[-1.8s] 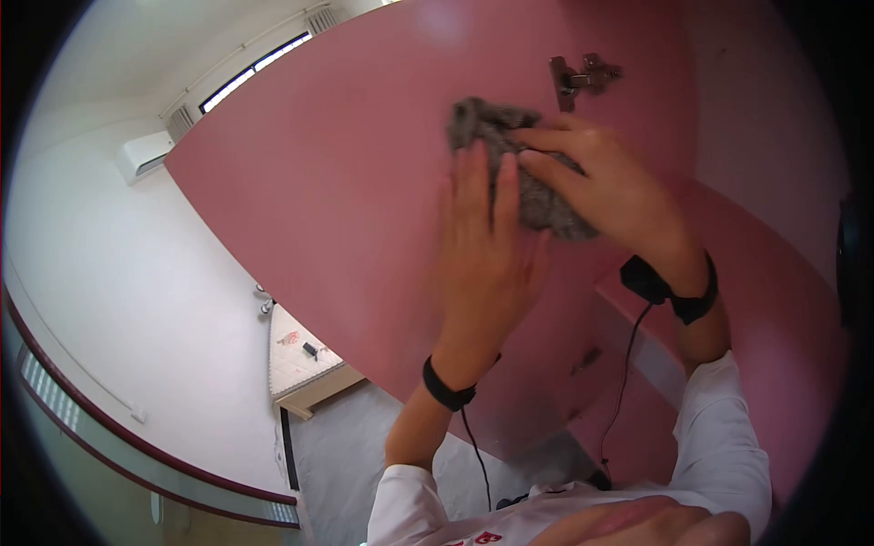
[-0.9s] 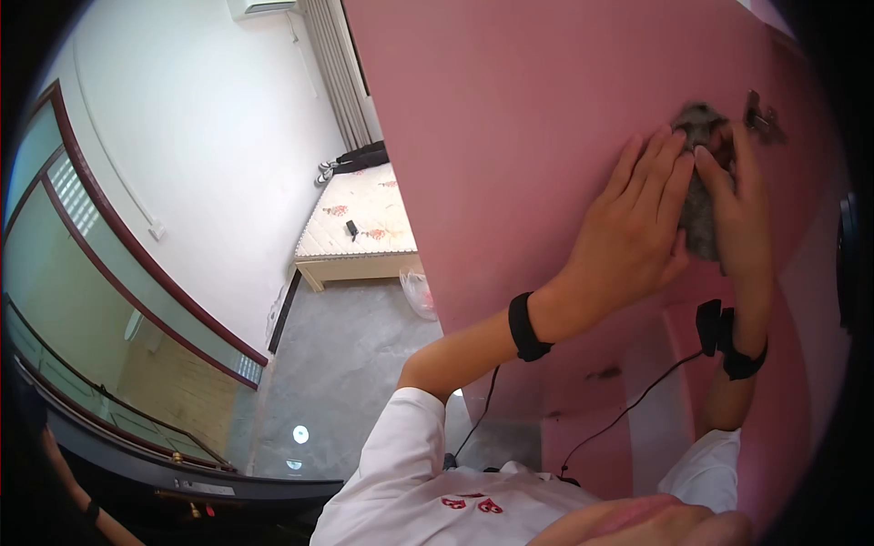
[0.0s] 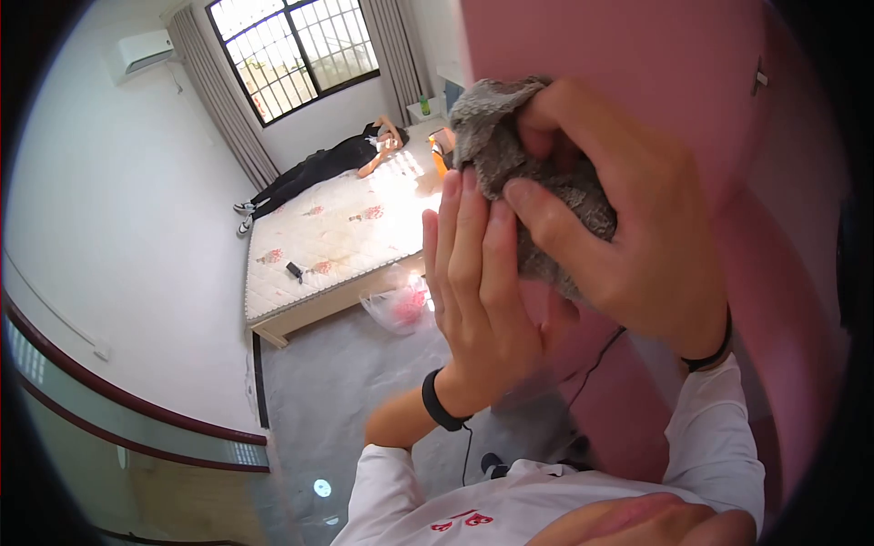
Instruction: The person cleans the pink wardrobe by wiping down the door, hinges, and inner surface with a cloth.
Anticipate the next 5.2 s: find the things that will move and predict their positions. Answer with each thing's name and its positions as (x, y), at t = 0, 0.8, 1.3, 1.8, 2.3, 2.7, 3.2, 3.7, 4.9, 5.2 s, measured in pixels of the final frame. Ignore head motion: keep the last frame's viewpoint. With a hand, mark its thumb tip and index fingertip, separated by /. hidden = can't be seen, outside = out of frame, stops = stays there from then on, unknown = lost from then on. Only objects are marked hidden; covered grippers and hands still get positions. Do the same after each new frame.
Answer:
gray cleaning cloth: (530, 177) (725, 187) (759, 183) (643, 203) (624, 206) (645, 66) (695, 25) (783, 100) (734, 277) (787, 234)
left hand: (563, 262)/(501, 191) (725, 222)/(735, 175) (739, 223)/(750, 164) (670, 292)/(637, 253) (667, 242)/(620, 222) (674, 111)/(628, 47) (705, 48)/(687, 4) (782, 150)/(778, 85) (759, 361)/(732, 287) (805, 322)/(790, 229)
right hand: (540, 177)/(545, 131) (730, 178)/(719, 158) (763, 167)/(747, 155) (680, 250)/(686, 224) (640, 227)/(648, 209) (645, 60)/(639, 54) (688, 14)/(679, 11) (772, 76)/(757, 63) (737, 304)/(732, 251) (785, 244)/(778, 210)

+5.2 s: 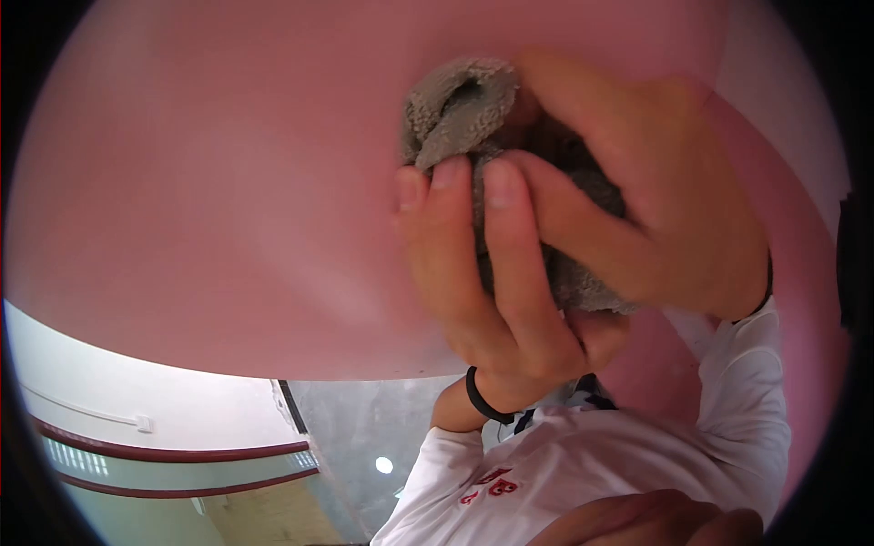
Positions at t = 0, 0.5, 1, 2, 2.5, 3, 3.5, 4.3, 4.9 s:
gray cleaning cloth: (505, 164) (596, 144) (355, 264) (406, 209) (644, 42) (295, 260) (163, 338) (33, 320) (148, 240)
left hand: (606, 313)/(495, 157) (625, 215)/(576, 128) (404, 326)/(267, 258) (603, 299)/(367, 165) (632, 93)/(619, 31) (363, 257)/(231, 252) (209, 318)/(123, 335) unknown
right hand: (522, 177)/(505, 119) (590, 132)/(545, 76) (336, 221)/(305, 142) (411, 172)/(393, 130) (657, 50)/(624, 27) (428, 377)/(252, 290) (222, 394)/(130, 354) unknown

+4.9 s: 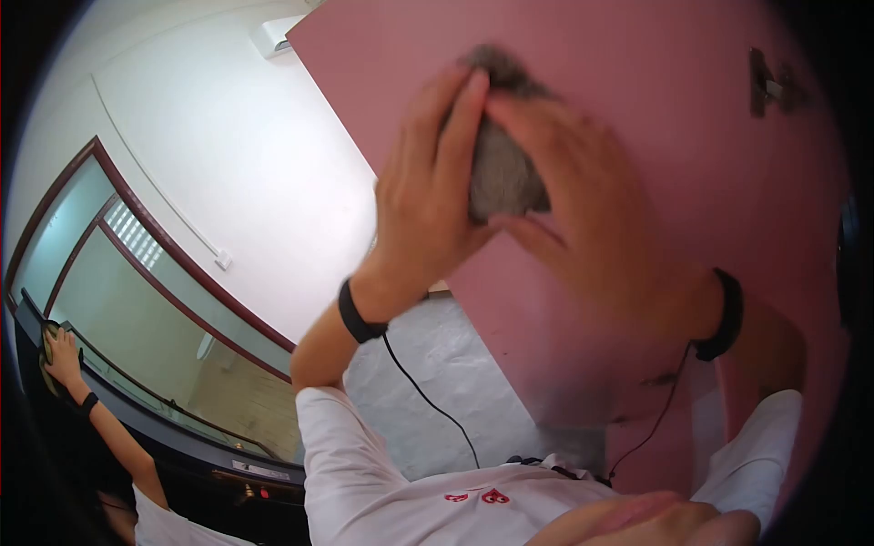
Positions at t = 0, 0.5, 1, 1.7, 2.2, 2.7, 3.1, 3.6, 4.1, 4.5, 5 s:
gray cleaning cloth: (503, 143) (552, 220) (581, 134) (605, 176) (588, 57) outside (562, 40) (604, 63) outside outside outside
left hand: (501, 181)/(487, 79) (535, 231)/(532, 167) (587, 179)/(560, 76) (580, 201)/(597, 112) (566, 92)/(576, 2) (504, 26)/outside (554, 78)/(557, 1) (581, 93)/(590, 14) outside outside (631, 2)/outside
right hand: (517, 214)/(497, 107) (555, 269)/(548, 187) (613, 210)/(580, 96) (648, 221)/(615, 131) (666, 92)/(597, 24) outside (605, 99)/(577, 25) (639, 105)/(604, 42) (634, 2)/outside outside (697, 29)/outside

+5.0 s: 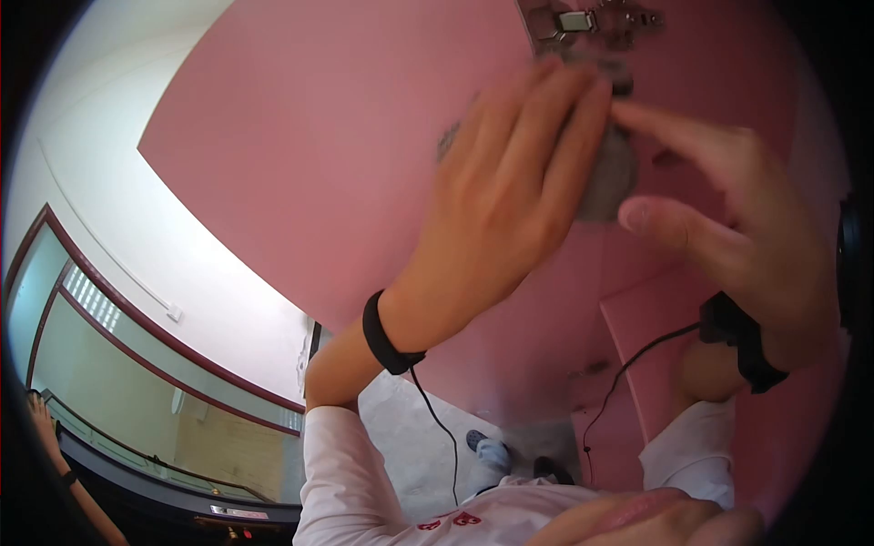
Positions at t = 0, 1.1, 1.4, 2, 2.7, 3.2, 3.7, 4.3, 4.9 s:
gray cleaning cloth: (594, 143) (341, 80) (409, 194) (262, 242) (196, 129) outside outside (389, 12) (279, 244)
left hand: (559, 159)/(582, 92) (355, 112)/(318, 52) (400, 208)/(369, 144) (303, 245)/(238, 217) (248, 136)/(176, 114) outside (601, 42)/outside (419, 66)/outside (311, 243)/(254, 218)
right hand: (636, 216)/(624, 120) (359, 128)/(361, 58) (415, 245)/(397, 147) (297, 277)/(243, 224) (227, 161)/(195, 120) outside outside (381, 31)/outside (310, 287)/(266, 241)

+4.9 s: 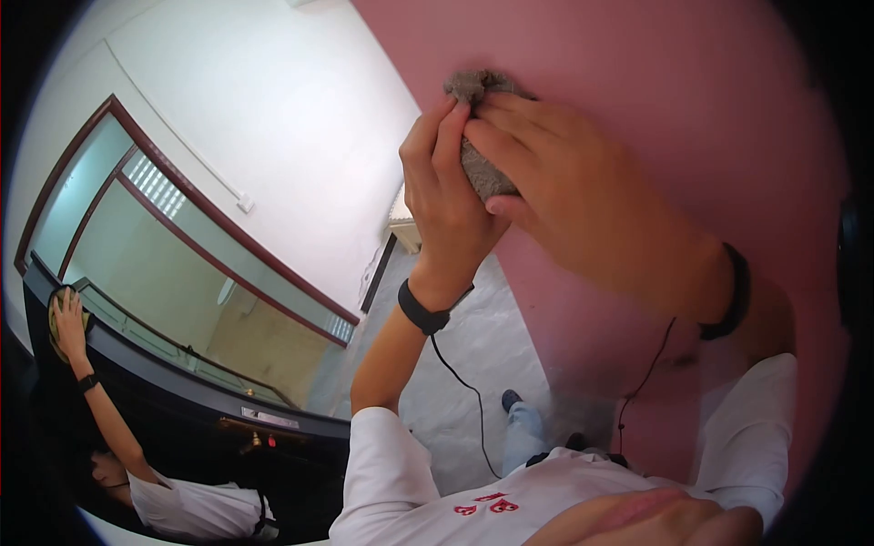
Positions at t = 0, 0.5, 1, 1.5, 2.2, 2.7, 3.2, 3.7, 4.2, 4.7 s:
gray cleaning cloth: (482, 136) (538, 203) (755, 223) (808, 209) (555, 227) (627, 234) (804, 235) hidden (806, 271) (794, 273)
left hand: (512, 149)/(456, 96) (558, 216)/(526, 166) (733, 234)/(773, 175) (806, 230)/(825, 184) (586, 241)/(533, 203) (648, 236)/(589, 202) (798, 247)/(826, 230) unknown
right hand: (508, 200)/(477, 127) (558, 254)/(534, 191) (775, 291)/(760, 206) unknown

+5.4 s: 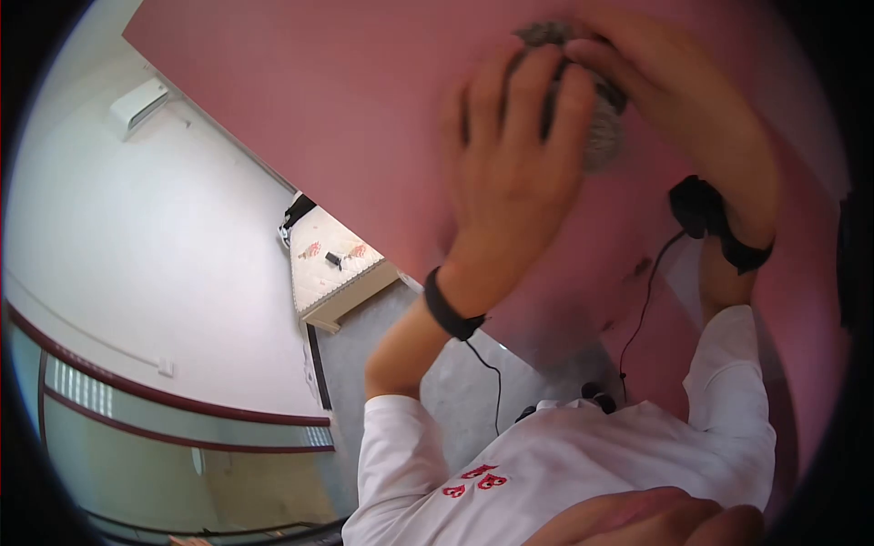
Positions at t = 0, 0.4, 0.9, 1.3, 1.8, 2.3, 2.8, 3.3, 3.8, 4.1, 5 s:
gray cleaning cloth: (574, 98) (415, 171) (422, 250) (536, 230) (217, 50) outside hidden hidden outside hidden hidden
left hand: (557, 120)/(570, 69) (455, 171)/(423, 140) (470, 238)/(410, 236) (547, 223)/(535, 205) (232, 43)/(186, 0) unknown
right hand: (586, 61)/(589, 47) (416, 123)/(439, 112) (442, 227)/(432, 207) (567, 202)/(553, 184) (485, 21)/outside unknown

